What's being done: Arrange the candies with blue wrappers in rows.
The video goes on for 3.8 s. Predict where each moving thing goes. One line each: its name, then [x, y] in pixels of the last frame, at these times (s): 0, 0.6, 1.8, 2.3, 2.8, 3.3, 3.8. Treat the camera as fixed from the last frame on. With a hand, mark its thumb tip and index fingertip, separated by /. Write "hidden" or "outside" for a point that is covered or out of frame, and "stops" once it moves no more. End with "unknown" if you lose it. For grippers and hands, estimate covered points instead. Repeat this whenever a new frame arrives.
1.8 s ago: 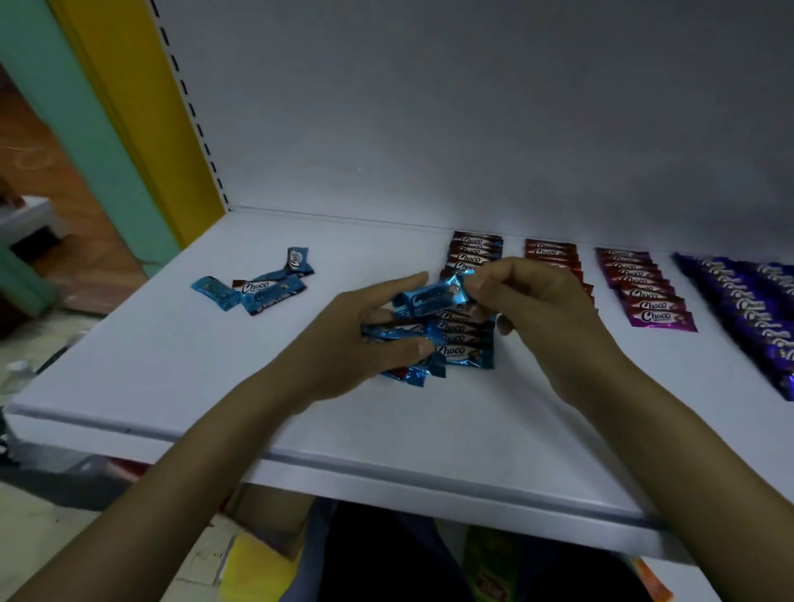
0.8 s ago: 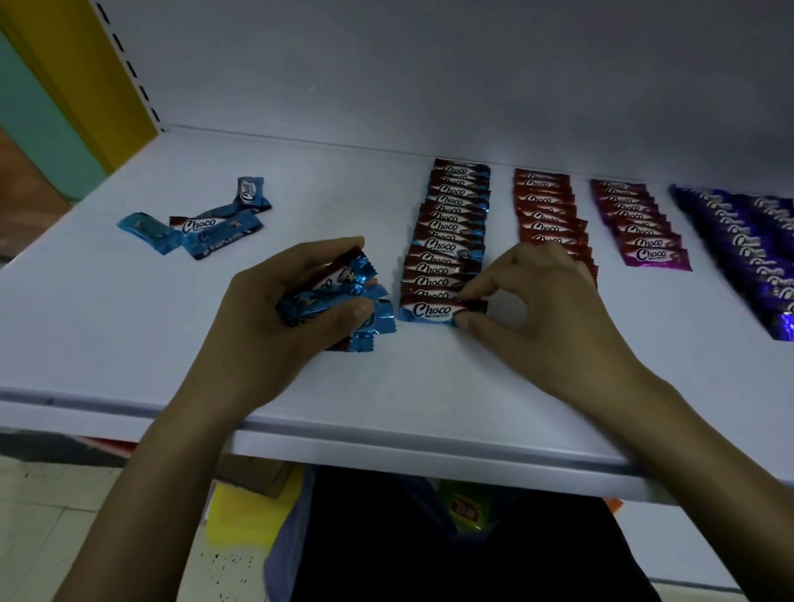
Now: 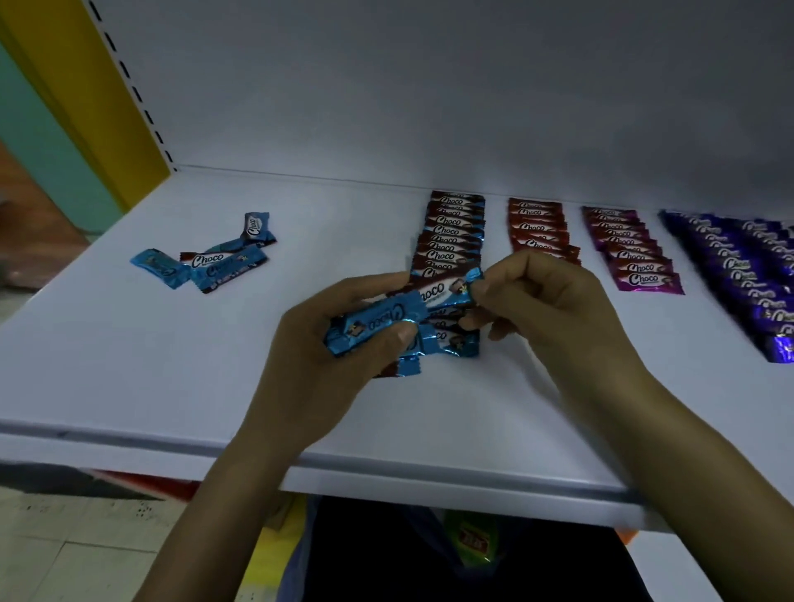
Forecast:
bunch of blue Choco candies: [378, 333] [350, 318] [360, 329] stops
blue Choco candy: [439, 289] [444, 365] [435, 352] stops
blue Choco candy: [376, 321] [340, 308] [427, 402] [440, 385] [499, 356] [429, 396] [434, 398]
left hand: [411, 328]/[412, 276] [367, 309]/[364, 267] [369, 305]/[361, 272] stops
right hand: [474, 288]/[474, 289] [457, 355]/[453, 355] [457, 411]/[446, 396] [462, 395]/[470, 392] [482, 327]/[466, 320] [464, 399]/[452, 364] [453, 411]/[453, 381]

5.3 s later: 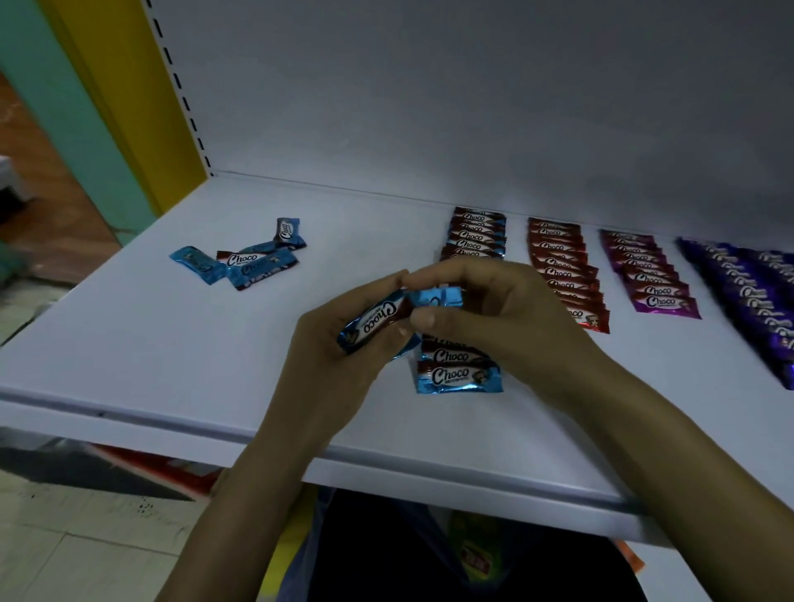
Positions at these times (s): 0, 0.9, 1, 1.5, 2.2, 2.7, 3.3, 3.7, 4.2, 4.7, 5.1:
bunch of blue Choco candies: [376, 323] [380, 325] [380, 326] [380, 320] [390, 274] [406, 291] [411, 323] [399, 302] [395, 307] [405, 344] [396, 290]
blue Choco candy: [432, 299] [463, 401] [457, 395] stops
left hand: [408, 320]/[413, 272] [407, 318]/[411, 275] [408, 317]/[409, 276] [396, 311]/[403, 271] [385, 272]/[389, 232] [420, 273]/[427, 225] [448, 274]/[455, 242] [423, 261]/[429, 227] [418, 260]/[424, 222] [441, 291]/[431, 263] [415, 258]/[417, 220]
right hand: [418, 316]/[408, 277] [452, 393]/[445, 381] [445, 387]/[442, 375] [492, 358]/[514, 366] [517, 328]/[516, 328] [517, 345]/[513, 329] [527, 346]/[523, 323] [526, 346]/[524, 324] [526, 346]/[524, 324] [526, 345]/[524, 323] [526, 347]/[519, 328]

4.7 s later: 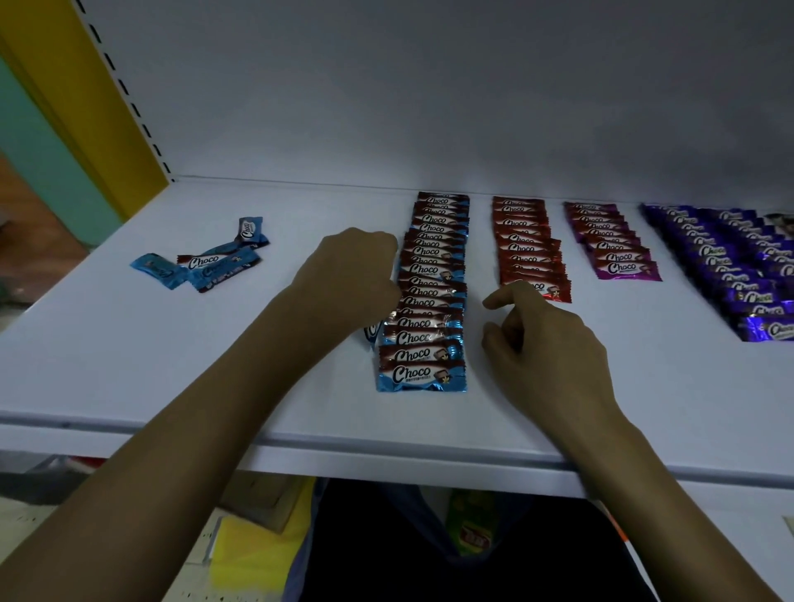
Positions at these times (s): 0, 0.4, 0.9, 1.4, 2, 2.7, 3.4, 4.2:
bunch of blue Choco candies: [372, 331] [359, 279] [328, 194] [327, 204] [331, 201] [300, 189] [315, 189] [316, 210]
blue Choco candy: hidden hidden [355, 211] [370, 192] [387, 196] [385, 192] [384, 188] hidden
blue Choco candy: hidden hidden hidden hidden hidden [373, 185] [386, 203] [380, 191]
blue Choco candy: hidden hidden hidden hidden hidden hidden [319, 180] [338, 180]
left hand: [402, 275]/[392, 249] [373, 245]/[374, 207] [337, 191]/[317, 161] [337, 201]/[323, 178] [341, 200]/[325, 192] [312, 187]/[313, 184] [326, 188]/[335, 189] [336, 193]/[352, 199]
right hand: [487, 321]/[485, 299] [488, 323]/[479, 304] [364, 204]/[365, 204] [374, 192]/[379, 183] [393, 189]/[385, 188] [370, 176]/[369, 171] [396, 192]/[398, 189] [344, 180]/[337, 170]

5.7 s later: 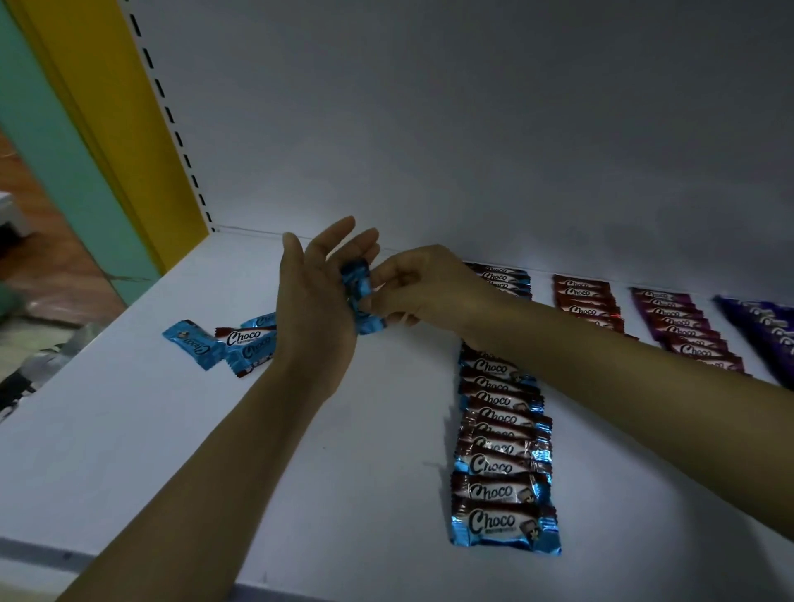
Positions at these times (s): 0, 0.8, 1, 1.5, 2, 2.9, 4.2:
blue Choco candy: [361, 297] [401, 323] [412, 272] [436, 279] [436, 283] hidden hidden
bunch of blue Choco candies: [236, 340] [236, 340] [236, 340] [236, 340] [236, 340] [284, 306] [337, 268]
left hand: [291, 234]/[359, 221] [365, 268]/[372, 266] [391, 286]/[403, 288] [394, 287]/[391, 271] [403, 294]/[388, 257] [289, 299]/[290, 287] [353, 239]/[351, 247]
right hand: [362, 305]/[363, 293] [405, 320]/[407, 312] [407, 276]/[403, 261] [426, 273]/[427, 268] [427, 273]/[436, 260] [321, 288]/[318, 295] [406, 295]/[411, 289]

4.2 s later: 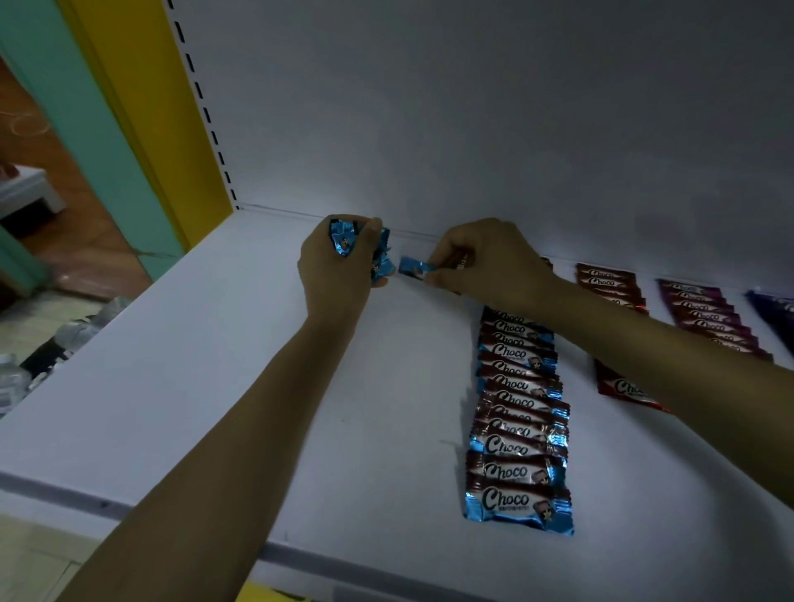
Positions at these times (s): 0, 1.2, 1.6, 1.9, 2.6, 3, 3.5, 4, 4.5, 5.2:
bunch of blue Choco candies: [360, 246] [358, 249] [368, 249] [398, 262] [371, 252] [380, 255] [392, 248] [392, 257] [369, 258] [378, 255]
blue Choco candy: [424, 268] hidden [456, 277] [456, 277] hidden hidden hidden hidden hidden hidden
blue Choco candy: hidden [433, 296] [451, 250] [464, 231] [442, 278] [451, 284] [457, 286] [457, 286] hidden hidden
blue Choco candy: hidden hidden hidden hidden hidden [393, 243] [423, 242] [434, 236] [446, 288] [450, 290]
left hand: [374, 219]/[372, 226] [370, 233]/[360, 219] [381, 229]/[372, 217] [420, 236]/[422, 236] [387, 228]/[383, 225] [391, 222]/[391, 229] [418, 231]/[417, 224] [422, 237]/[422, 240] [375, 234]/[370, 218] [391, 229]/[391, 203]
right hand: [425, 277]/[430, 271] [430, 284]/[425, 278] [449, 259]/[450, 239] [463, 229]/[475, 213] [441, 279]/[445, 268] [446, 282]/[454, 270] [424, 225]/[418, 246] [439, 232]/[437, 229] [442, 284]/[448, 281] [426, 236]/[424, 238]

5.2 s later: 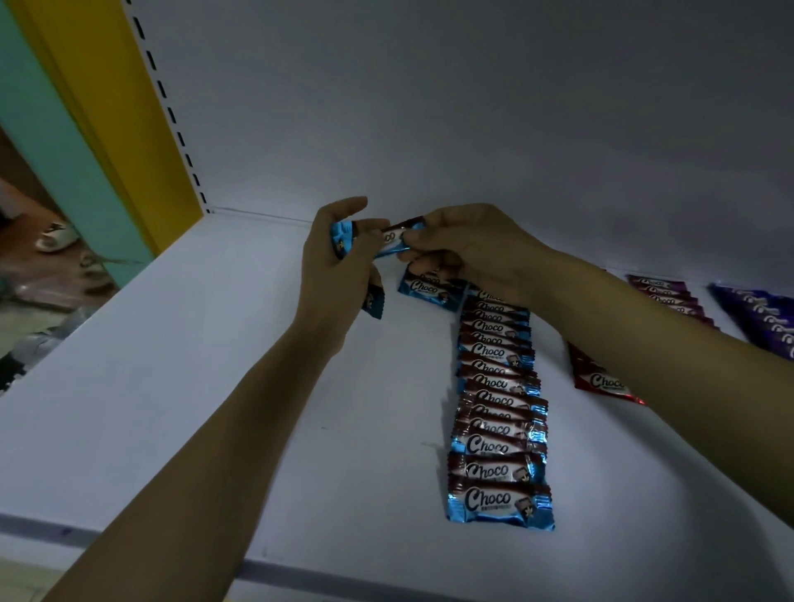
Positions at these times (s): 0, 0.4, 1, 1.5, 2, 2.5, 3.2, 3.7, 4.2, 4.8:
bunch of blue Choco candies: [355, 258] [358, 261] [342, 270] [350, 262] [346, 263] [354, 247] [345, 258] [356, 267] [372, 259] [339, 274]
blue Choco candy: [392, 238] [415, 247] [429, 250] [423, 271] [423, 272] [417, 238] [425, 303] [428, 300] [428, 300] hidden
blue Choco candy: hidden hidden hidden hidden hidden hidden hidden [387, 255] [429, 252] [423, 301]
left hand: [368, 231]/[367, 205] [387, 238]/[388, 235] [356, 254]/[348, 236] [364, 249]/[366, 227] [352, 234]/[361, 235] [392, 248]/[392, 248] [345, 237]/[349, 222] [363, 219]/[388, 212] [412, 253]/[416, 252] [339, 220]/[357, 209]
right hand: [403, 237]/[401, 240] [416, 246]/[417, 244] [429, 249]/[432, 246] [431, 271]/[429, 267] [427, 271]/[415, 255] [433, 244]/[438, 238] [421, 296]/[423, 291] [389, 249]/[395, 262] [440, 252]/[432, 249] [410, 297]/[411, 291]

